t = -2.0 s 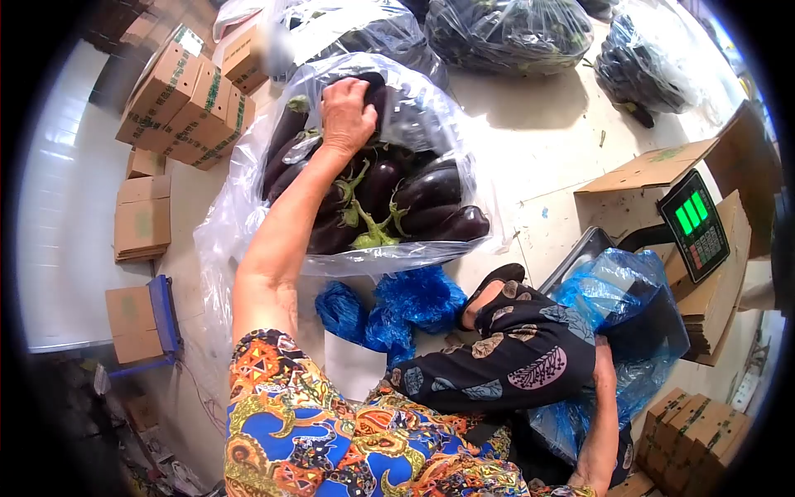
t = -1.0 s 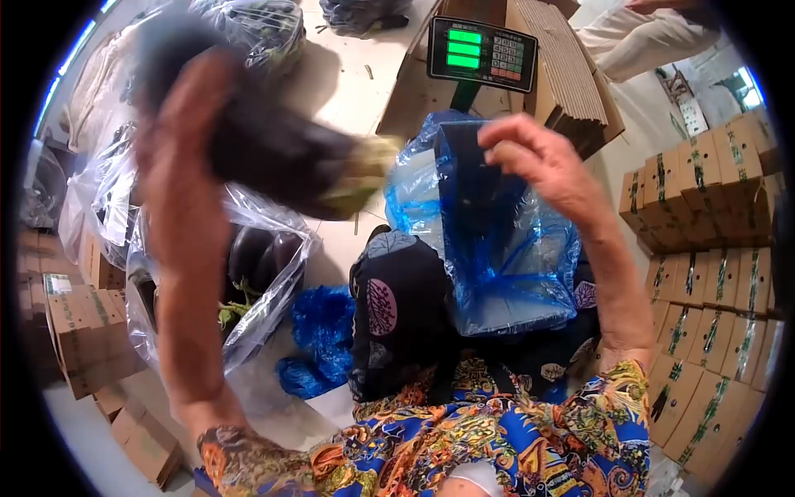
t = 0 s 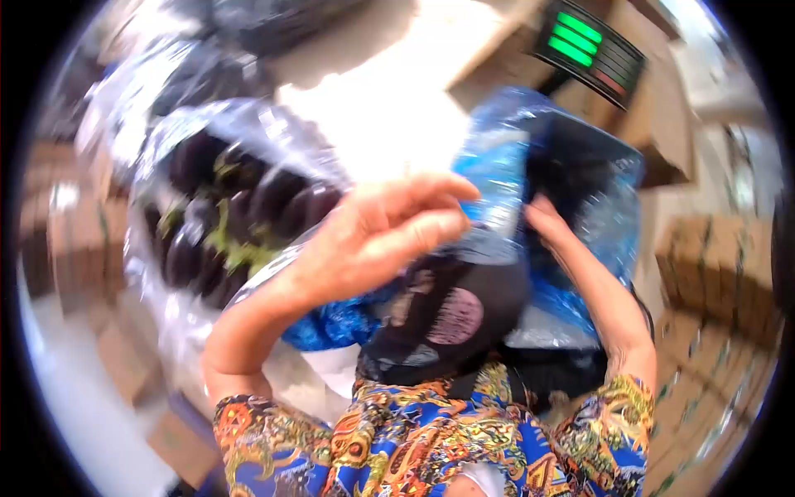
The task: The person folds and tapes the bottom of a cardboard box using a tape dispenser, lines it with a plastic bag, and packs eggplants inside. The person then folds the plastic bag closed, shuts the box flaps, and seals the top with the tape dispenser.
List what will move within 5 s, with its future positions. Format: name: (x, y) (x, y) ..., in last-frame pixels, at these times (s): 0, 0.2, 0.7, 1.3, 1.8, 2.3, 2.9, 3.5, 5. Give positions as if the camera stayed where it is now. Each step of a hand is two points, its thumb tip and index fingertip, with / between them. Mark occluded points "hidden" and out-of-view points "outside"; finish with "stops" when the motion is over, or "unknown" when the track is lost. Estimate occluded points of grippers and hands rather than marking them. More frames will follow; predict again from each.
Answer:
dark eggplant with long stem: hidden (171, 171) (202, 163) (559, 189) (558, 228) (547, 223) (547, 221) hidden hidden
blue plastic liner bag: (553, 217) (553, 217) (553, 217) (553, 217) (553, 217) (553, 217) (553, 217) (553, 217) (590, 267)
left hand: (455, 225)/(472, 202) (282, 242)/(295, 220) (218, 159)/(202, 135) (584, 108)/(567, 75) (520, 190)/(513, 178) (406, 221)/(409, 203) (403, 250)/(415, 228) (208, 236)/(206, 217) (499, 296)/(528, 284)
right hand: (515, 206)/(512, 189) (507, 211)/(515, 195) (513, 220)/(517, 207) (642, 210)/(618, 138) (532, 219)/(543, 220) (530, 211)/(531, 216) (528, 219)/(548, 214) (550, 234)/(549, 227) (555, 367)/(561, 361)

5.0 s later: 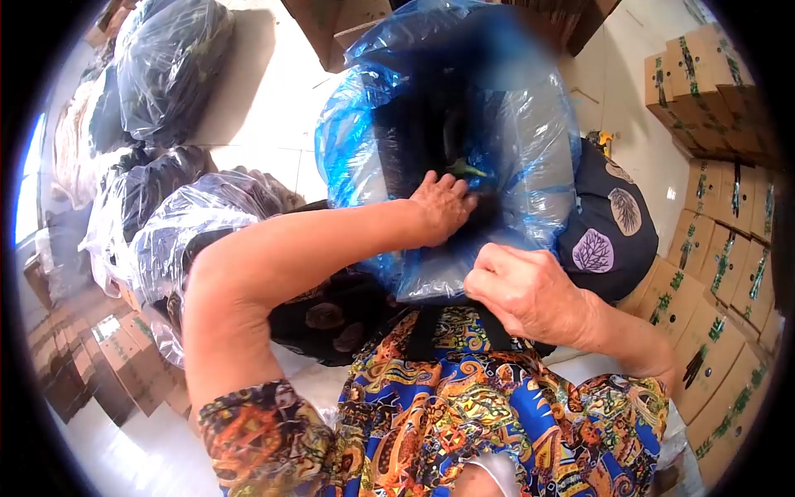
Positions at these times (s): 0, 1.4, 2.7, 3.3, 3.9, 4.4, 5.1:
dark purple eggplant: (470, 214) (451, 206) stops
glossy plump eggplant: (241, 242) (241, 242) (241, 242) (243, 254) (375, 107) (435, 190) hidden
blue plastic liner bag: (450, 155) (398, 145) (506, 126) (399, 149) stops
left hand: (437, 227)/(469, 198) (249, 76)/(253, 74) (212, 267)/(220, 259) (260, 266)/(237, 244) (348, 268)/(320, 207) (189, 275)/(192, 262) (239, 276)/(217, 247)
right hand: (488, 296)/(483, 289) (499, 3)/outside (556, 36)/(554, 38) (466, 118)/(470, 117) (416, 42)/(351, 79) (409, 180)/(423, 164) (435, 186)/(449, 178)

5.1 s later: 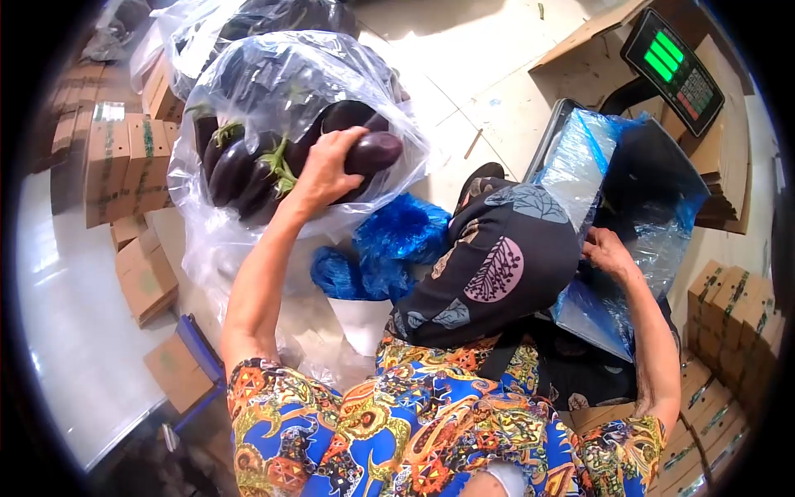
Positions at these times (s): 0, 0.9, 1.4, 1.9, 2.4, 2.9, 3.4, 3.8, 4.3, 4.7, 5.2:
plump purple eggplant: (363, 153) (640, 248) (593, 237) (592, 241) (591, 241) (594, 243) (597, 246) (600, 248) (600, 248) hidden hidden
long curved eggplant: hidden hidden hidden hidden hidden (302, 80) (281, 75) (306, 76) (495, 63) (652, 231) (634, 273)
left hand: (358, 174)/(366, 128) (610, 246)/(655, 243) (478, 160)/(494, 141) (432, 203)/(448, 182) (441, 204)/(460, 188) (259, 131)/(259, 117) (282, 91)/(273, 81) (228, 93)/(267, 89) (377, 71)/(382, 36) (634, 261)/(635, 178) (226, 187)/(215, 151)
right hand: (575, 246)/(581, 246) (650, 223)/(624, 214) (589, 223)/(600, 227) (581, 234)/(599, 233) (583, 235)/(598, 231) (585, 268)/(599, 251) (621, 257)/(620, 243) (631, 237)/(629, 219) (682, 226)/(676, 212) (675, 342)/(654, 198) (651, 307)/(639, 277)

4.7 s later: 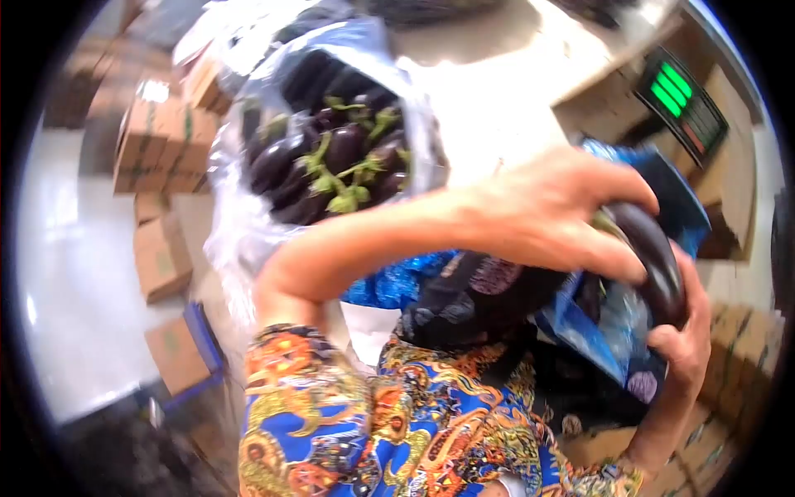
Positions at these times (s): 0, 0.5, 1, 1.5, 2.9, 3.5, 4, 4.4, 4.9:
long curved eggplant: (648, 258) (636, 308) (603, 310) (603, 309) (601, 320) (632, 286) (606, 292) (623, 293) (623, 293)
dark eggplant with leafy green cap: hidden (262, 160) (243, 134) (346, 71) (628, 223) hidden hidden hidden hidden
long eggplant with long green stem: hidden hidden hidden (337, 158) (337, 158) (337, 158) (355, 116) (649, 226) (625, 241)
left hand: (631, 273)/(639, 216) (275, 175)/(271, 139) (244, 152)/(225, 119) (306, 84)/(311, 63) (613, 219)/(629, 213) (291, 143)/(301, 114) (304, 150)/(325, 102) (623, 160)/(671, 186) (634, 185)/(649, 177)
right hand: (662, 340)/(656, 237) (647, 338)/(639, 313) (607, 329)/(619, 301) (609, 332)/(622, 300) (608, 335)/(617, 321) (656, 304)/(649, 267) (626, 294)/(630, 274) (687, 296)/(681, 249) (632, 222)/(622, 223)

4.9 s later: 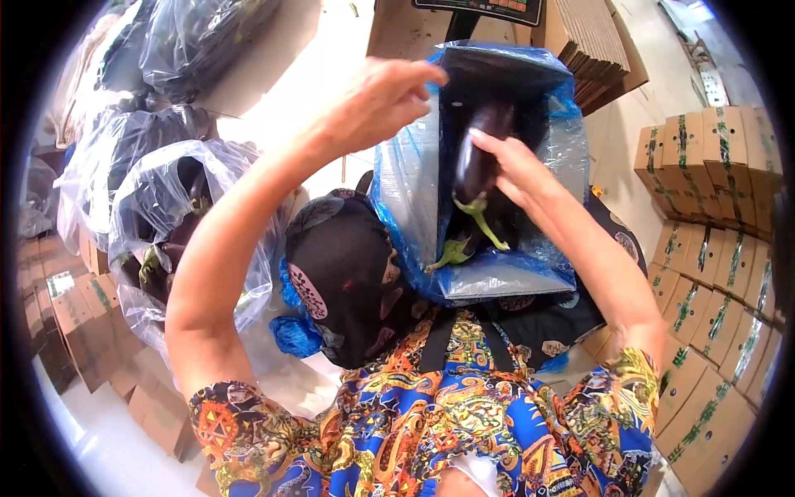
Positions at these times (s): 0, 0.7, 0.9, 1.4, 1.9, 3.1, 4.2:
long curved eggplant: (478, 230) (478, 230) (478, 230) (491, 200) (545, 113) (492, 164) (493, 150)
long eggplant with long green stem: (479, 155) (462, 160) (462, 160) (462, 160) (463, 159) (456, 160) (462, 146)
left hand: (424, 104)/(439, 81) (349, 155)/(356, 137) (312, 165)/(319, 145) (431, 159)/(459, 145) (442, 196)/(481, 187) (448, 190)/(461, 184) (219, 319)/(205, 288)
right hand: (472, 132)/(467, 140) (488, 153)/(488, 152) (516, 192)/(520, 188) (486, 191)/(488, 188) (541, 109)/(562, 80) (476, 141)/(500, 132) (496, 162)/(502, 143)

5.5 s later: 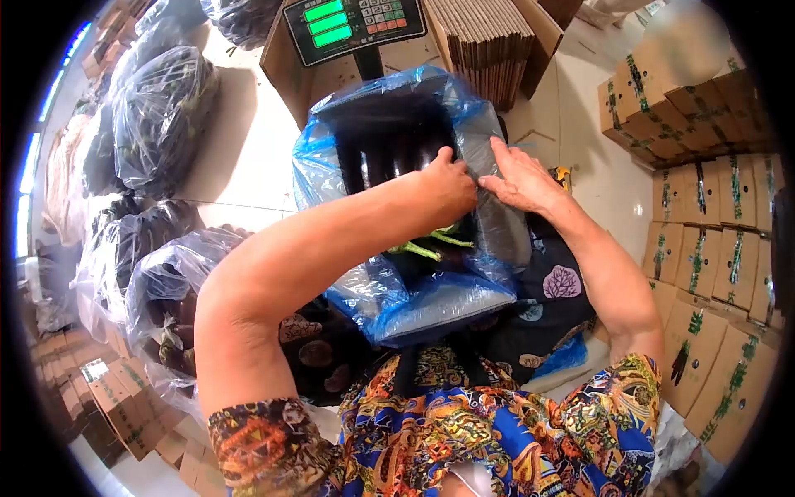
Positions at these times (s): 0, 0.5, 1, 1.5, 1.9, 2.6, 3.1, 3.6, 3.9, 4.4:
long eggplant with long green stem: (373, 186) (373, 186) (373, 186) (373, 186) (373, 186) (373, 186) (373, 188) (336, 108) (151, 257) hidden
thick glossy eggplant: (447, 193) (440, 181) (424, 170) (424, 170) (424, 170) (444, 186) (445, 180) (429, 188) stops
left hand: (446, 208)/(452, 202) (437, 218)/(456, 176) (367, 179)/(372, 160) (311, 128)/(309, 104) (385, 173)/(390, 151) (431, 174)/(440, 158) (403, 225)/(427, 210) (345, 136)/(356, 75) (157, 296)/(147, 257) (202, 295)/(198, 268)
right hand: (485, 182)/(499, 141) (480, 189)/(494, 143) (517, 143)/(522, 120) (503, 142)/(505, 124) (460, 189)/(460, 178) (458, 253)/(455, 247) (456, 252)/(462, 255) (452, 119)/(442, 145) (437, 204)/(442, 177) (442, 159)/(447, 141)

